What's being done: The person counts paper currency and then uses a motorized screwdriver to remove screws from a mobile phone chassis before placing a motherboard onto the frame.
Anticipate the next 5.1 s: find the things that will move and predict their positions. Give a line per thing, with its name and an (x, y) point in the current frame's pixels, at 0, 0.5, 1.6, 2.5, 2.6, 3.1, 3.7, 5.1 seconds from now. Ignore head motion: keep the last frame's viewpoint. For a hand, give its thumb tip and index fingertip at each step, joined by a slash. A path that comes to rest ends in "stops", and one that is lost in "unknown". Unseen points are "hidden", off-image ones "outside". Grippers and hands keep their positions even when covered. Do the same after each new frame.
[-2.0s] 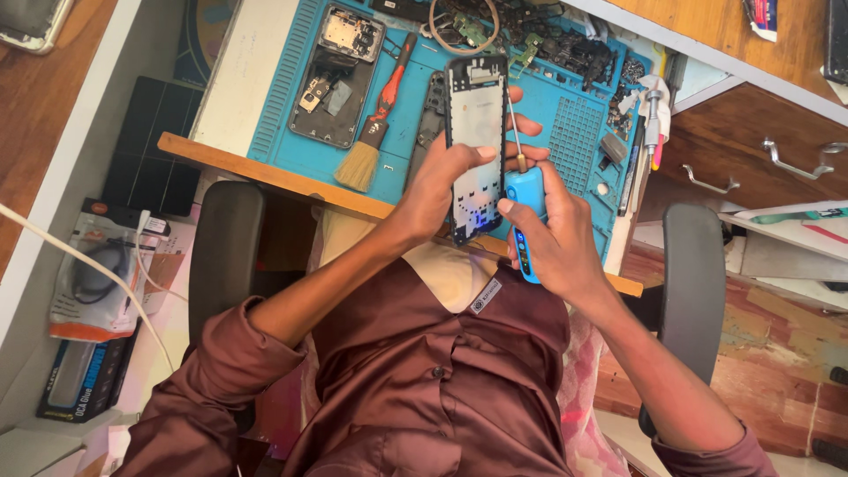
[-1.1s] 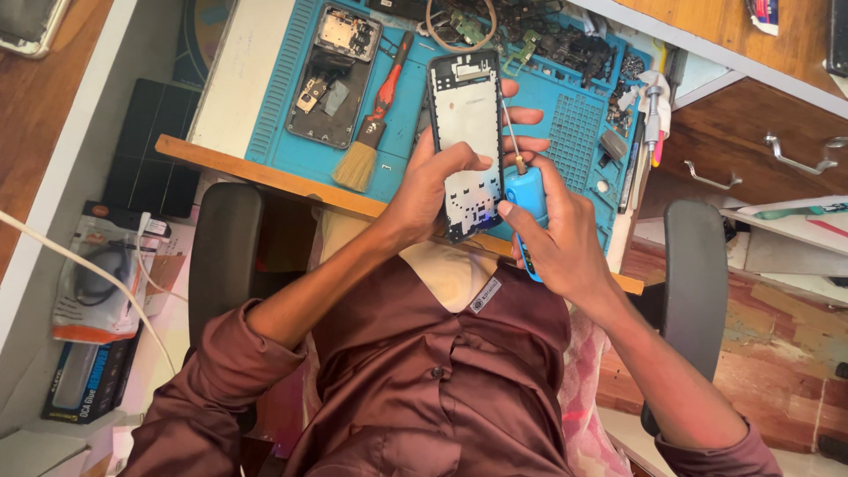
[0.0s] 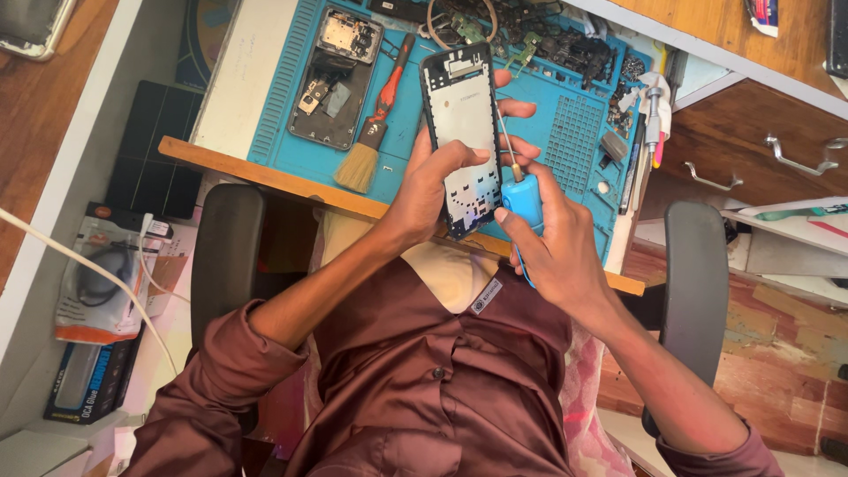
black phone frame with silver plate: (462, 139) (482, 158) (433, 147) (434, 160) (434, 159) (438, 166) (445, 168) (436, 166)
blue motorized screwdriver: (525, 221) (539, 211) (569, 188) stops
left hand: (474, 157)/(502, 76) (489, 172)/(525, 99) (442, 106)/(511, 83) (449, 101)/(524, 112) (449, 100)/(524, 113) (461, 108)/(530, 129) (468, 115)/(531, 131) (449, 81)/(533, 101)
right hand: (501, 210)/(511, 164) (510, 200)/(521, 166) (548, 205)/(553, 143) (552, 203)/(559, 135) (552, 202)/(559, 134) (550, 201)/(558, 131) (544, 198)/(554, 128) (549, 204)/(552, 145)

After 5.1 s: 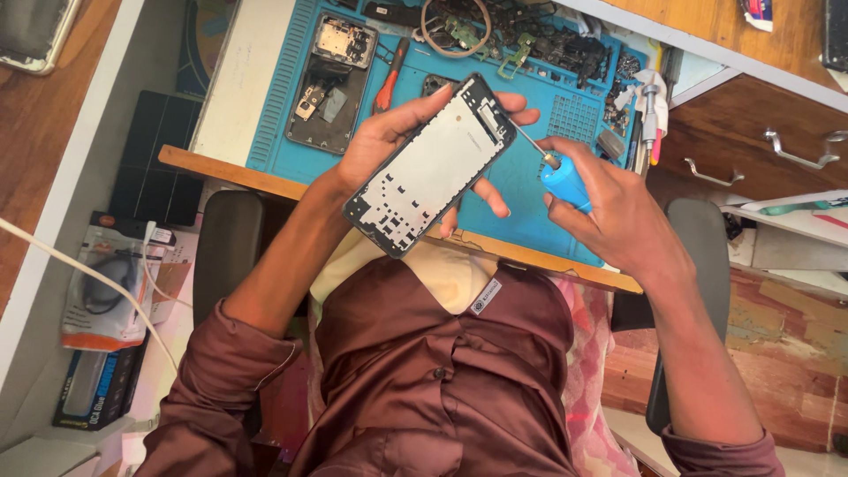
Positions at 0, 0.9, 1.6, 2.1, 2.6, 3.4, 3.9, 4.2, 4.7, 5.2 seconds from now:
black phone frame with silver plate: (429, 166) (439, 181) (473, 189) (411, 99) (370, 81) (379, 85) (383, 82) (374, 77) (388, 82) (392, 85)
blue motorized screwdriver: (566, 184) (566, 184) (578, 211) (520, 231) (492, 255) (513, 246) (514, 241) (520, 239) (510, 248) (514, 244)
left hand: (439, 80)/(524, 99) (459, 98)/(531, 131) (473, 142)/(533, 164) (426, 84)/(466, 41) (354, 44)/(420, 28) (353, 39)/(430, 30) (357, 38)/(433, 38) (356, 34)/(425, 41) (362, 37)/(433, 53) (367, 39)/(439, 61)
right hand: (545, 201)/(547, 142) (548, 198)/(557, 139) (555, 196)/(562, 153) (493, 210)/(496, 178) (467, 252)/(449, 210) (486, 241)/(469, 200) (488, 230)/(476, 191) (492, 232)/(478, 189) (481, 240)/(467, 198) (486, 236)/(471, 194)

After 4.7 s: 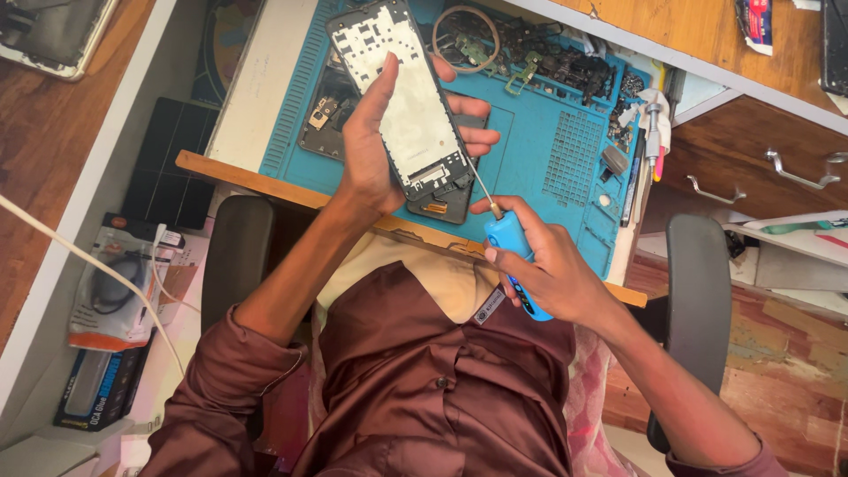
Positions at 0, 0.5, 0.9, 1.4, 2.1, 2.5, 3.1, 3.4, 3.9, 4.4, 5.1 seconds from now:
black phone frame with silver plate: (401, 101) (405, 103) (412, 109) (420, 111) (436, 124) (450, 130) (471, 147) (481, 153) (495, 171) (484, 166) (461, 170)
blue motorized screwdriver: (515, 260) (519, 256) (522, 257) (522, 254) (523, 250) (528, 246) (533, 238) (537, 236) (542, 229) (570, 212) (588, 194)
left hand: (379, 59)/(445, 74) (383, 60)/(450, 81) (392, 65)/(460, 91) (405, 69)/(472, 101) (427, 84)/(488, 120) (445, 94)/(510, 128) (479, 123)/(521, 134) (496, 153)/(532, 137) (503, 194)/(539, 141) (472, 201)/(511, 92) (462, 149)/(525, 105)
right hand: (488, 251)/(474, 211) (492, 247)/(478, 207) (492, 250)/(479, 212) (499, 248)/(482, 205) (496, 241)/(495, 201) (500, 234)/(503, 192) (508, 224)/(509, 181) (511, 219)/(515, 188) (518, 211)/(522, 187) (545, 209)/(543, 157) (567, 200)/(572, 136)

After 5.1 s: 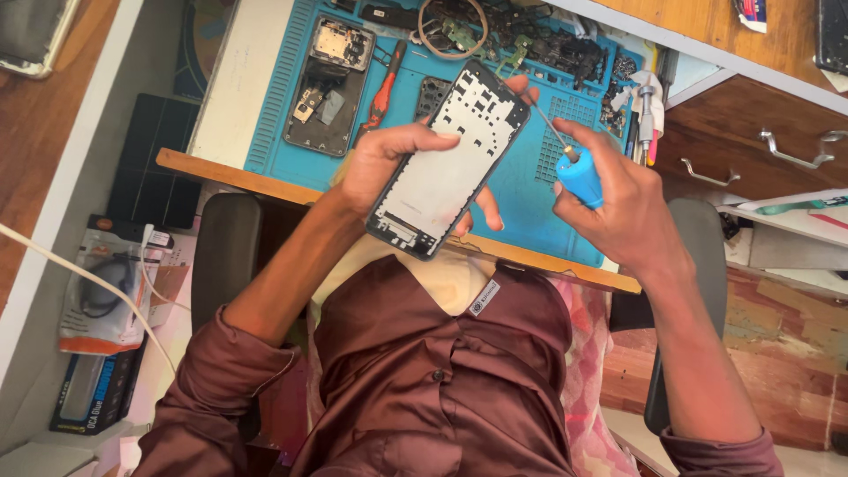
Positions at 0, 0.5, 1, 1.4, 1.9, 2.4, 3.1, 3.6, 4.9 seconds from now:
black phone frame with silver plate: (448, 159) (439, 158) (441, 159) (432, 136) (430, 138) (441, 136) stops
blue motorized screwdriver: (580, 182) (584, 179) (573, 180) (593, 166) (565, 189) (559, 193) (508, 244) (482, 254) (484, 246)
left hand: (448, 137)/(514, 89) (443, 124)/(509, 94) (446, 126)/(512, 103) (429, 88)/(469, 75) (435, 102)/(408, 54) (443, 114)/(426, 48) (488, 132)/(510, 138) (459, 139)/(479, 147) (459, 146)/(480, 165)
right hand: (559, 188)/(563, 121) (559, 192)/(563, 125) (556, 198)/(559, 134) (565, 169)/(579, 110) (535, 177)/(548, 127) (526, 181)/(536, 135) (508, 210)/(481, 190) (469, 232)/(463, 203) (462, 239)/(484, 200)

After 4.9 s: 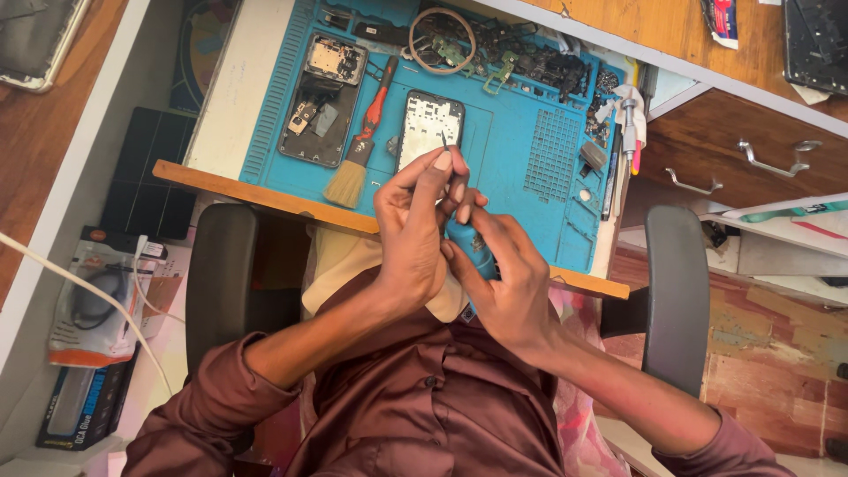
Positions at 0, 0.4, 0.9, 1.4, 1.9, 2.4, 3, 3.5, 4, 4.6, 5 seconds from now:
blue motorized screwdriver: (470, 254) (473, 259) (482, 242) (465, 256) (491, 245) (486, 251) (474, 256) (514, 220) (557, 195) (630, 188) (724, 135)
left hand: (444, 158)/(464, 176) (438, 161)/(466, 161) (460, 165)/(482, 171) (437, 158)/(461, 173) (463, 164)/(483, 160) (457, 171)/(482, 173) (439, 169)/(470, 189) (458, 150)/(463, 137) (465, 184)/(473, 168) (472, 192)/(464, 179) (533, 248)/(540, 235)
right hand: (449, 249)/(469, 210) (453, 248)/(470, 216) (463, 238)/(483, 195) (447, 254)/(463, 222) (476, 240)/(488, 200) (449, 259)/(481, 213) (442, 256)/(473, 224) (473, 220)/(508, 187) (511, 207)/(509, 179) (566, 185)/(560, 176) (709, 116)/(733, 73)

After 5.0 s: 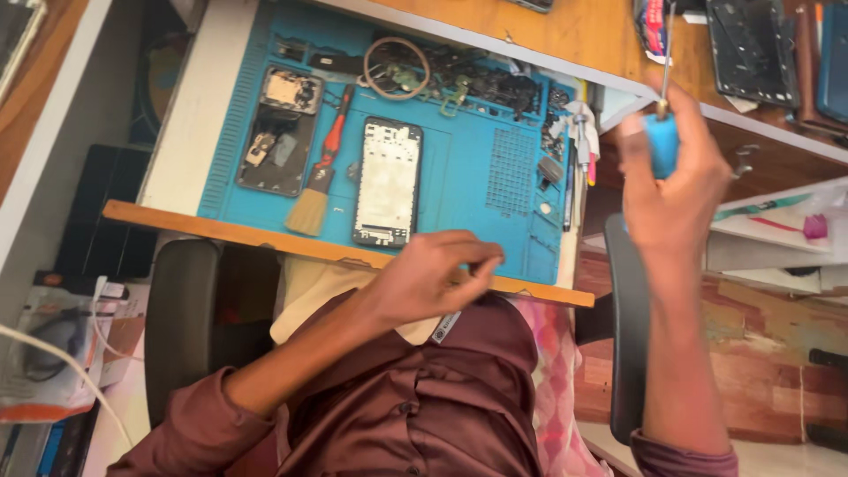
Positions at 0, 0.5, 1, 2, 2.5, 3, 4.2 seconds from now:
blue motorized screwdriver: (661, 143) (610, 33) (606, 26) (597, 9) stops
phone chassis with motherboard: (533, 4) (533, 4) (533, 4) (533, 4) (472, 6) (429, 7) (454, 170)
left hand: (490, 264)/(497, 251) (480, 244)/(475, 235) (474, 227)/(470, 224) (459, 222)/(455, 216) (412, 211)/(412, 203) (422, 199)/(418, 188) (426, 200)/(430, 186)
right hand: (638, 129)/(656, 88) (594, 15)/outside unknown

